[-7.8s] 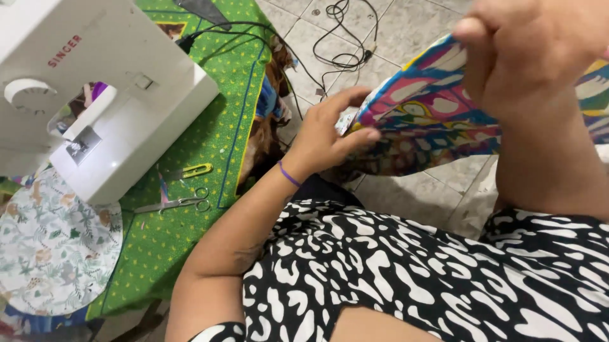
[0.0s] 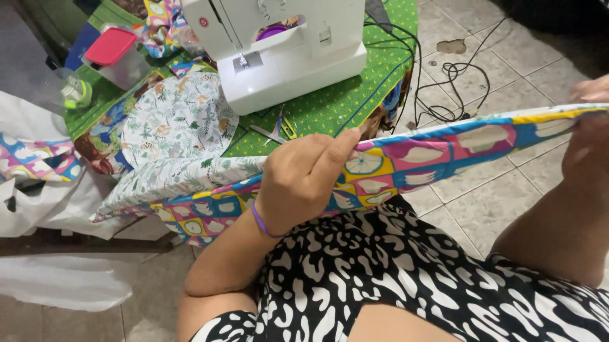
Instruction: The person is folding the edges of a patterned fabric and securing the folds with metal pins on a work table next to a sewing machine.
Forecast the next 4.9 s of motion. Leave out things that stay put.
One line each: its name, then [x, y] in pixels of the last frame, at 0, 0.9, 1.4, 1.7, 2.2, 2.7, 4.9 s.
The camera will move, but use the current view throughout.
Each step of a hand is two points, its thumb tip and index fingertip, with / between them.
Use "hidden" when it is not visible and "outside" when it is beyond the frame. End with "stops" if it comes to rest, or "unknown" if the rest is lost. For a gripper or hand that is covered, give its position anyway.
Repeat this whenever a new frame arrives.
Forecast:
long double-sided patterned fabric: [366, 171] [385, 170] [311, 177] [388, 171] [254, 194] [308, 189] [294, 194]
left hand: [339, 149]/[354, 131] [394, 137]/[396, 122] [437, 142]/[430, 139] [416, 147]/[402, 139] [359, 169]/[352, 150] [276, 183]/[282, 179] [276, 187]/[281, 178]
right hand: [601, 108]/[579, 104] [579, 118]/[571, 115] [544, 121]/[546, 112] unknown

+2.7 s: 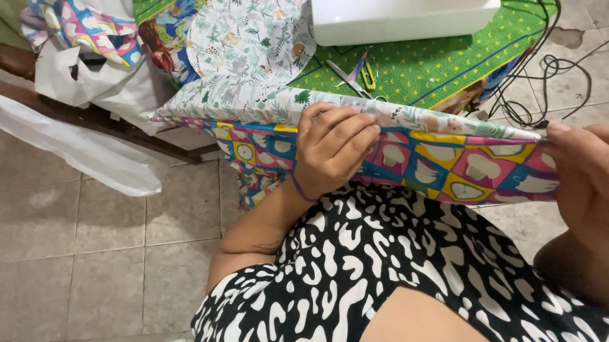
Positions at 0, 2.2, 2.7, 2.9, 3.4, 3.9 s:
long double-sided patterned fabric: [395, 152] [393, 153] [387, 154] [388, 147] [416, 163] [410, 172]
left hand: [372, 134]/[377, 131] [375, 139]/[383, 130] [354, 111]/[361, 102] [349, 105]/[368, 99] [393, 148]/[389, 139] [397, 159]/[395, 150]

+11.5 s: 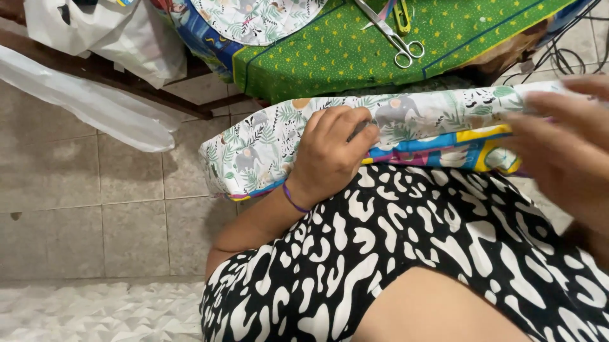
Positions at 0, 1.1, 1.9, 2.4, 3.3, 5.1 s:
long double-sided patterned fabric: [400, 128] [409, 131] [411, 130] [435, 128] [461, 121] [303, 99]
round double-sided fabric piece: [257, 17] [257, 17] [257, 17] [257, 17] [257, 17] outside
left hand: [373, 131]/[372, 132] [383, 137]/[383, 133] [376, 141]/[394, 131] [391, 136]/[401, 133] [334, 124]/[340, 115] [349, 148]/[375, 139]
right hand: [479, 133]/[478, 126] [451, 131]/[453, 127] [445, 122]/[441, 122] [517, 110]/[501, 113] outside outside

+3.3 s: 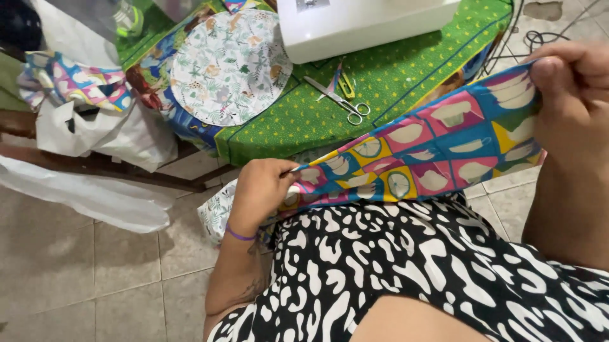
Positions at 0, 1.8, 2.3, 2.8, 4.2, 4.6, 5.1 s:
long double-sided patterned fabric: [400, 157] [266, 161] [263, 177] [339, 170] [362, 182] [365, 180] [364, 192]
round double-sided fabric piece: [231, 68] [225, 75] [209, 65] [260, 141] [318, 128] [329, 124] [330, 130]
left hand: [301, 176]/[306, 168] [307, 194]/[325, 183] [309, 172]/[306, 156] [328, 143]/[342, 138] [363, 151]/[359, 149] [370, 152]/[363, 140] [365, 164]/[364, 166]
right hand: [548, 61]/[536, 60] [272, 76]/[258, 49] [254, 56]/[262, 37] [340, 124]/[351, 118] [377, 147]/[397, 152] [384, 148]/[404, 156] [386, 167]/[393, 159]

